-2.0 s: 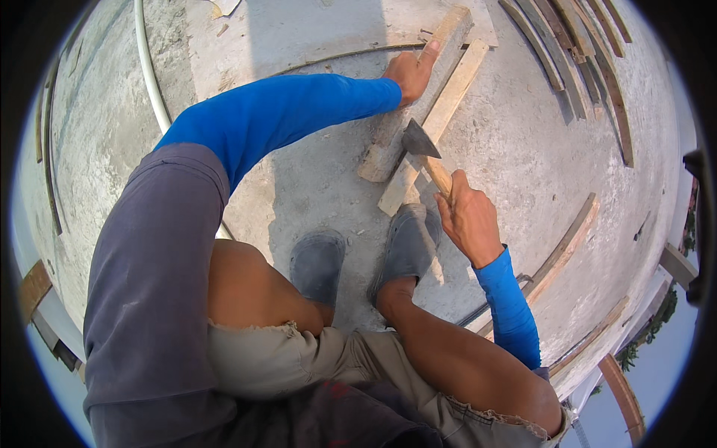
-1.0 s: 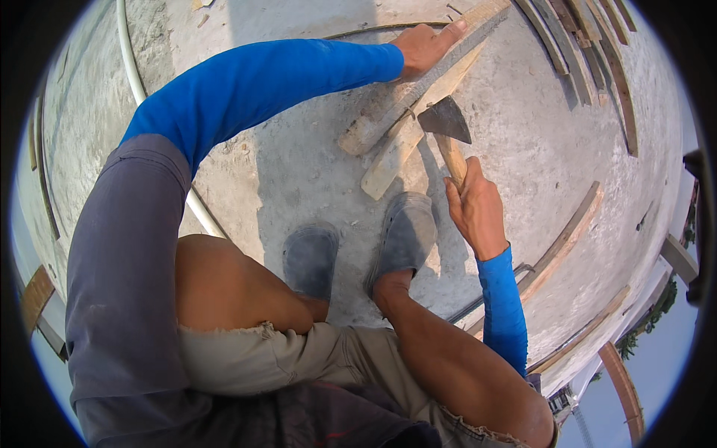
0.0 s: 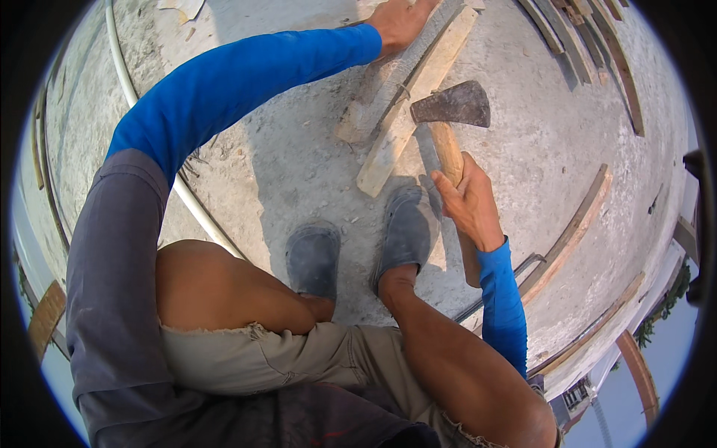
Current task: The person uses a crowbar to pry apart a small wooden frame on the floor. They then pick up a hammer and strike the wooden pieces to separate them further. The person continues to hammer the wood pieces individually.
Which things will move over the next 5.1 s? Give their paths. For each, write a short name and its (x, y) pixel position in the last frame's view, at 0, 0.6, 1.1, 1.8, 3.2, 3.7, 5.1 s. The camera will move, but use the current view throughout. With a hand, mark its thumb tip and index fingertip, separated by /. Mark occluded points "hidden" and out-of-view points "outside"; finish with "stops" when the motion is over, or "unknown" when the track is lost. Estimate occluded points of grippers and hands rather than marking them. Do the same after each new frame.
hatchet with wooden handle: (448, 148) (493, 141) (449, 125) (455, 124) (415, 157) (439, 170) (481, 210)
thick grey timber with nails: (394, 67) (405, 70) (414, 60) (414, 59) (382, 54) (372, 46) (341, 70)
left hand: outside/(417, 36) outside/(415, 39) outside/(412, 42) (433, 1)/(410, 42) outside/(400, 14) outside/(402, 16) (368, 69)/(362, 64)
right hand: (435, 172)/(445, 169) (454, 153)/(474, 145) (451, 153)/(470, 145) (451, 156)/(470, 154) (422, 188)/(440, 184) (419, 197)/(426, 194) (550, 234)/(563, 248)

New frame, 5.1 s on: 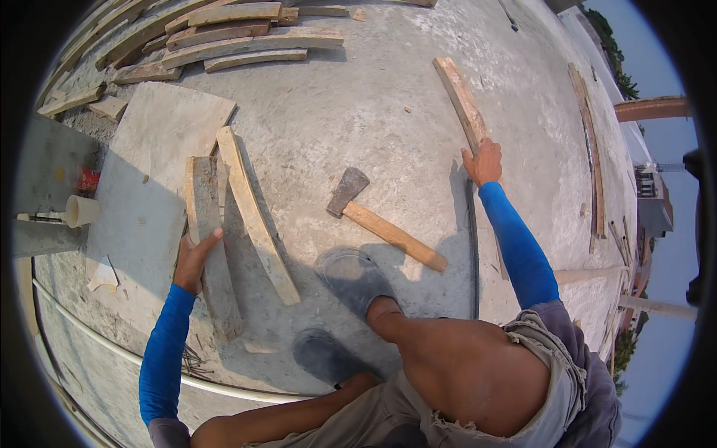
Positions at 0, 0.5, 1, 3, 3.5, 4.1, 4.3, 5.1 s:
thick grey timber with nails: (211, 244) (238, 247) (242, 243) (196, 257) (200, 219) (214, 198) (217, 197) (224, 205)
short reddish wooden plank: (218, 35) (218, 35) (218, 35) (218, 29) (232, 196) (251, 199) (254, 198) (252, 212)
left hand: (219, 231)/(219, 225) (257, 236)/(247, 219) (251, 225)/(249, 219) (192, 241)/(201, 248) (167, 188)/(187, 197) (190, 159)/(197, 166) (192, 154)/(203, 167) (195, 162)/(210, 179)
right hand: (461, 154)/(481, 148) (489, 183)/(503, 176) (280, 241)/(282, 201) (245, 35)/(260, 18) (280, 205)/(286, 213) (294, 221)/(292, 207) (297, 219)/(293, 207) (390, 245)/(399, 223)

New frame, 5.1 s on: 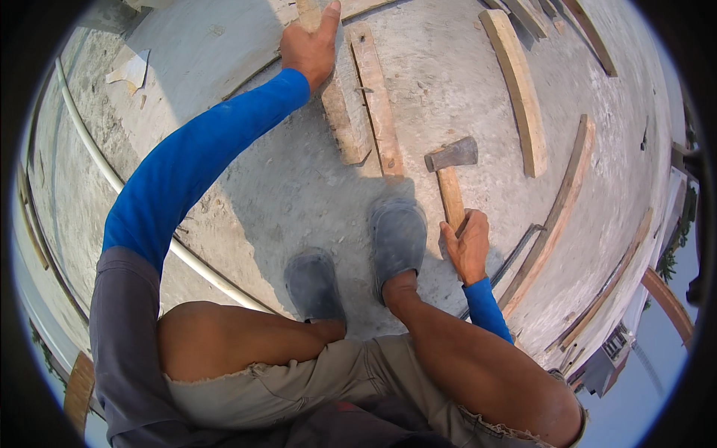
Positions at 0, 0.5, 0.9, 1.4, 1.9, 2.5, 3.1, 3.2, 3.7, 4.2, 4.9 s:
hatchet with wooden handle: (450, 193) (473, 146) (424, 125) (447, 102) (443, 96) (398, 113) (433, 147) (431, 154) (410, 156) (406, 157) (387, 134)
thick grey timber with nails: (332, 73) (344, 72) (344, 66) (348, 67) (349, 63) (345, 60) (344, 67) (342, 68) (321, 67) (317, 75) (313, 72)
left hand: (340, 9)/(333, 37) (368, 5)/(342, 42) (368, 6)/(341, 50) (357, 2)/(341, 52) (342, 3)/(344, 45) (338, 6)/(342, 43) (312, 10)/(330, 42) (318, 9)/(329, 43) (307, 6)/(315, 39) (325, 6)/(320, 36) (340, 4)/(321, 28)
right hand: (443, 226)/(465, 214) (455, 201)/(470, 174) (431, 168)/(446, 143) (448, 166)/(462, 145) (446, 158)/(455, 139) (442, 159)/(448, 138) (432, 188)/(443, 175) (431, 194)/(442, 178) (419, 197)/(429, 178) (415, 197)/(425, 179) (398, 180)/(408, 161)

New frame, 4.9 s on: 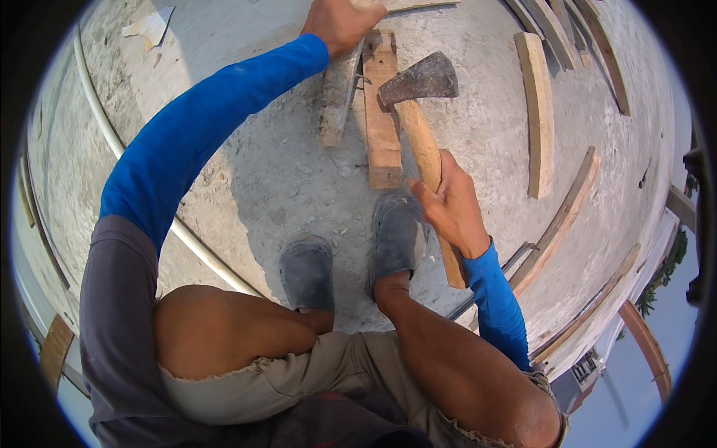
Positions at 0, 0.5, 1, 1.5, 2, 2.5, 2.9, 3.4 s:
hatchet with wooden handle: (421, 137) (405, 118) (417, 113) (435, 105) (459, 97) (452, 101) (399, 113) (400, 113)
left hand: outside/(360, 15) outside/(352, 17) (380, 10)/(350, 22) (380, 10)/(343, 16) outside/(342, 15) (370, 1)/outside (372, 12)/(310, 2) (347, 16)/(323, 16)
right hand: (413, 181)/(426, 164) (404, 157)/(421, 141) (418, 156)/(434, 146) (425, 153)/(443, 140) (435, 150)/(453, 137) (436, 157)/(454, 138) (422, 158)/(432, 143) (431, 154)/(438, 135)

